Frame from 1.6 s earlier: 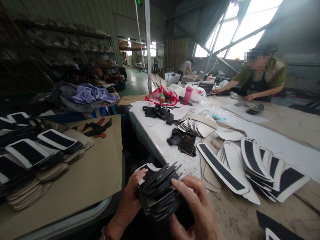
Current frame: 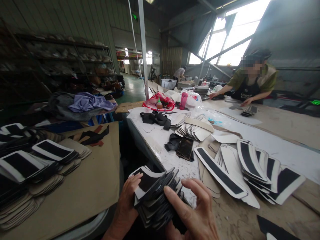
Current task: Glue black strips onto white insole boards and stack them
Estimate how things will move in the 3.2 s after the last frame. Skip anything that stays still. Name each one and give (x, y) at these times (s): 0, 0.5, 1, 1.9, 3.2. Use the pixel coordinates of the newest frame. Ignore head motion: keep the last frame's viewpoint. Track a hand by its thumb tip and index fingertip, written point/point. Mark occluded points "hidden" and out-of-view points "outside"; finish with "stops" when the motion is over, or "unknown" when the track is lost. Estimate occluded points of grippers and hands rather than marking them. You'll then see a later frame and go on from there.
right hand: (176, 209)/(167, 192) (178, 212)/(168, 195) (178, 215)/(167, 198) (182, 213)/(171, 194) (180, 212)/(176, 179)

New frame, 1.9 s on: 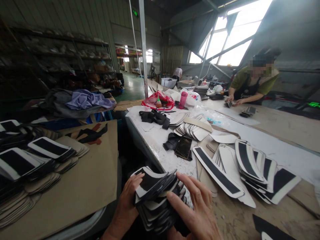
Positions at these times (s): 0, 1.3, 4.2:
left hand: (142, 192)/(144, 181) (144, 194)/(145, 183) (77, 203)/(76, 197)
right hand: (179, 212)/(168, 194) (177, 212)/(174, 179) unknown

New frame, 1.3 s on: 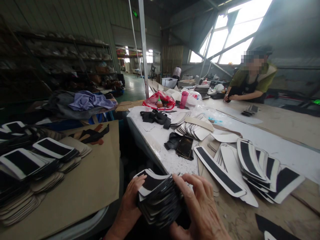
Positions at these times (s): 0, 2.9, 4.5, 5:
left hand: (146, 193)/(147, 181) (81, 202)/(80, 196) unknown

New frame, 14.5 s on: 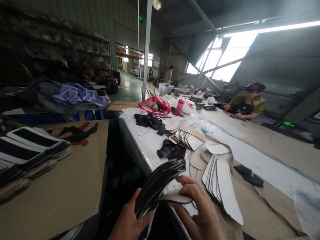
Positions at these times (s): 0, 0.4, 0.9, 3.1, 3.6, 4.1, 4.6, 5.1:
stack of white insole boards with black strips: (159, 190) (159, 187) (160, 188) (165, 188) (164, 186) stops
right hand: (178, 201)/(181, 200) (178, 197)/(184, 190) (182, 196)/(188, 180) (179, 193)/(189, 181) (183, 193)/(194, 168) (182, 191)/(191, 169) (184, 189)/(184, 172) (184, 191)/(187, 176)

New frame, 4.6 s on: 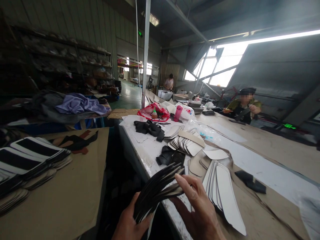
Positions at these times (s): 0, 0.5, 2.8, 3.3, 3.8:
stack of white insole boards with black strips: (158, 191) (158, 192) (169, 196) (163, 198) (160, 201)
right hand: (179, 194)/(177, 177) (179, 196)/(180, 181) (180, 206)/(188, 178) (182, 205)/(186, 182) (175, 209)/(185, 190)

